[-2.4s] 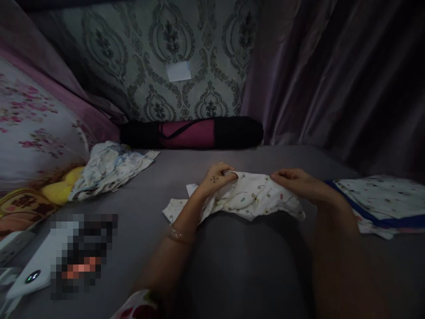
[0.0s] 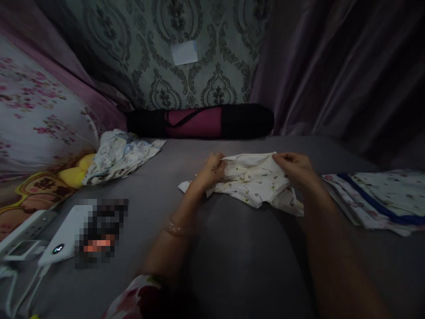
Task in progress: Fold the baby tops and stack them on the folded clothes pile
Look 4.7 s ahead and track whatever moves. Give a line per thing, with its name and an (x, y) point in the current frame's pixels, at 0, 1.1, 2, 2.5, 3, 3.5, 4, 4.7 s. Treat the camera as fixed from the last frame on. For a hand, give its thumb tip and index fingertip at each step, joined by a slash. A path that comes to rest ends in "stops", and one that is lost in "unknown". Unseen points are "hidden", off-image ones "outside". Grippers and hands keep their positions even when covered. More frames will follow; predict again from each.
white printed long-sleeved baby top: (248, 179) (228, 172) (226, 188) (242, 186) (223, 171) (228, 156) (234, 162) (230, 151)
left hand: (224, 162)/(227, 163) (192, 118)/(193, 127) (201, 134)/(199, 140) (196, 123)/(199, 129) (195, 110)/(194, 116) (193, 100)/(192, 106) (193, 107)/(197, 114) (188, 96)/(193, 105)

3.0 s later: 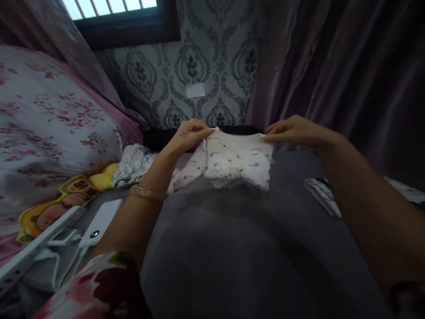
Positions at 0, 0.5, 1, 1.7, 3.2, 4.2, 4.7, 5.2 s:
white printed long-sleeved baby top: (232, 159) (234, 155) (237, 157) (234, 153) (225, 210) (225, 192) (224, 193) (229, 191)
left hand: (215, 131)/(212, 134) (211, 125)/(208, 128) (212, 129)/(212, 133) (208, 123)/(209, 128) (208, 176)/(207, 179) (213, 170)/(213, 167) (220, 177)/(214, 171) (229, 174)/(228, 172)
right hand: (264, 138)/(267, 139) (260, 131)/(262, 134) (261, 131)/(262, 134) (264, 119)/(263, 124) (240, 178)/(243, 181) (239, 171)/(238, 170) (227, 175)/(235, 169) (257, 172)/(261, 179)

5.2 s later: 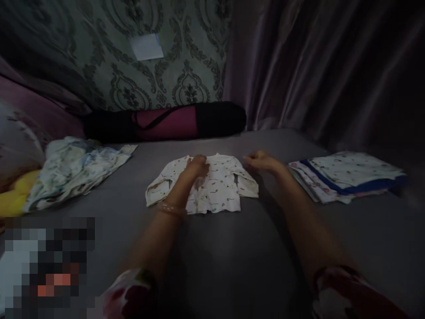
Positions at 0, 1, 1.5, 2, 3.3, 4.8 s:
white printed long-sleeved baby top: (209, 184) (200, 185) (201, 185) (202, 186) (206, 185) (206, 185)
left hand: (208, 165)/(207, 161) (235, 168)/(230, 162) (236, 168)/(234, 162) (240, 170)/(234, 163) (239, 173)/(235, 164) (199, 166)/(196, 159)
right hand: (240, 159)/(245, 166) (275, 175)/(271, 170) (271, 168)/(272, 167) (280, 172)/(270, 165) (239, 165)/(240, 162) (217, 171)/(221, 163)

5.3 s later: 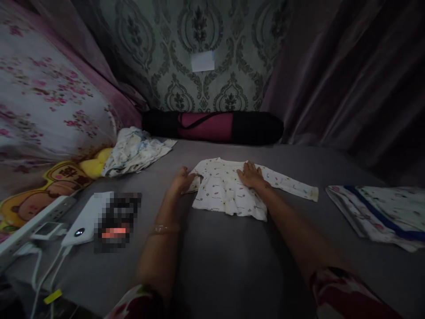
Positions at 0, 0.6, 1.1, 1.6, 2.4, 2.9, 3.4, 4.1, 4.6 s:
left hand: (195, 173)/(189, 168) (189, 183)/(188, 179) (174, 165)/(177, 161) (167, 173)/(162, 164) (190, 164)/(192, 157) (194, 169)/(190, 164) (173, 171)/(174, 164) (182, 169)/(182, 164) (188, 170)/(182, 164)
right hand: (239, 169)/(246, 163) (205, 168)/(205, 161) (202, 167)/(206, 161) (199, 169)/(202, 163) (200, 170)/(202, 163) (200, 170)/(202, 163) (200, 170)/(202, 163) (196, 165)/(200, 160) (196, 169)/(200, 162)

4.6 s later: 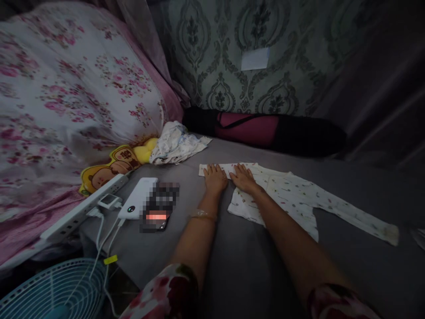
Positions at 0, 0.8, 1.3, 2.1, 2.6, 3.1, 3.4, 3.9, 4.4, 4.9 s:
left hand: (223, 172)/(217, 165) (249, 186)/(251, 185) (231, 193)/(227, 200) (237, 204)/(235, 200) (231, 204)/(228, 198) (229, 202)/(226, 197) (263, 223)/(258, 216) (261, 239)/(260, 238) (229, 187)/(228, 191) (235, 177)/(229, 178)
right hand: (231, 173)/(235, 166) (307, 199)/(299, 200) (318, 228)/(334, 245) (312, 234)/(319, 239) (317, 242)/(306, 230) (319, 240)/(314, 232) (282, 198)/(279, 187) (273, 222)/(269, 201) (271, 275)/(260, 245) (241, 190)/(245, 180)

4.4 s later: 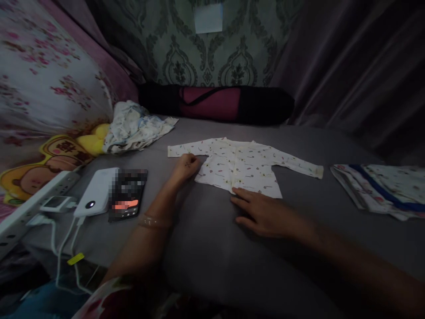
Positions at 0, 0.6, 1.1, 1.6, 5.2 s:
white printed long-sleeved baby top: (237, 166) (237, 165) (236, 164) (238, 166) (251, 162)
left hand: (199, 161)/(199, 165) (205, 152)/(200, 154) (201, 148)/(201, 149) unknown
right hand: (238, 220)/(229, 201) (211, 161)/(215, 153) (201, 169)/(207, 157) (196, 206)/(189, 197) (280, 124)/(276, 128)

